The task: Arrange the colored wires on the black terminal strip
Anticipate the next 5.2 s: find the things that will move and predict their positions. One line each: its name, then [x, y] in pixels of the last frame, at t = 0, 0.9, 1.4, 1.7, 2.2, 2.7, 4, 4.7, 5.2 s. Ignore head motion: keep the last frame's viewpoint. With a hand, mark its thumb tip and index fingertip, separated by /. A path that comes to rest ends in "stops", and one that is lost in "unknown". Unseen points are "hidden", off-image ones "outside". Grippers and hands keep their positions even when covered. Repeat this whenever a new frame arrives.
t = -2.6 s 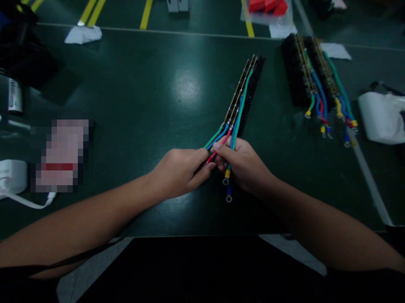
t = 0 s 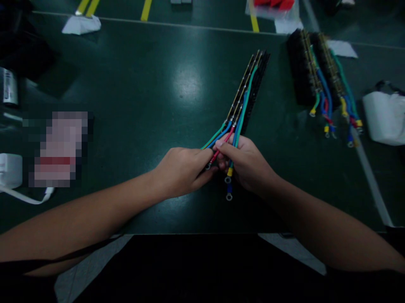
left hand: [214, 169]/[208, 165] [214, 169]/[208, 165] [213, 169]/[208, 165] [213, 169]/[208, 164] [214, 169]/[208, 164] [214, 169]/[208, 164] [213, 164]/[208, 167] [213, 161]/[203, 166] [212, 160]/[203, 166]

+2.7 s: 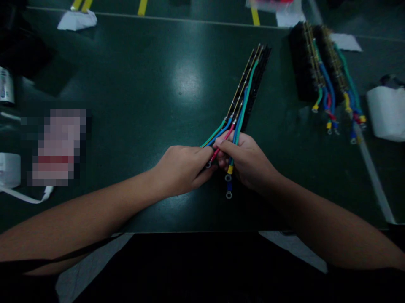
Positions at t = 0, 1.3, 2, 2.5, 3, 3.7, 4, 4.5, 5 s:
left hand: [214, 167]/[209, 162] [213, 162]/[208, 165] [213, 159]/[203, 164] [212, 158]/[203, 164] [212, 161]/[201, 167] [216, 161]/[203, 166] [213, 158]/[203, 167] stops

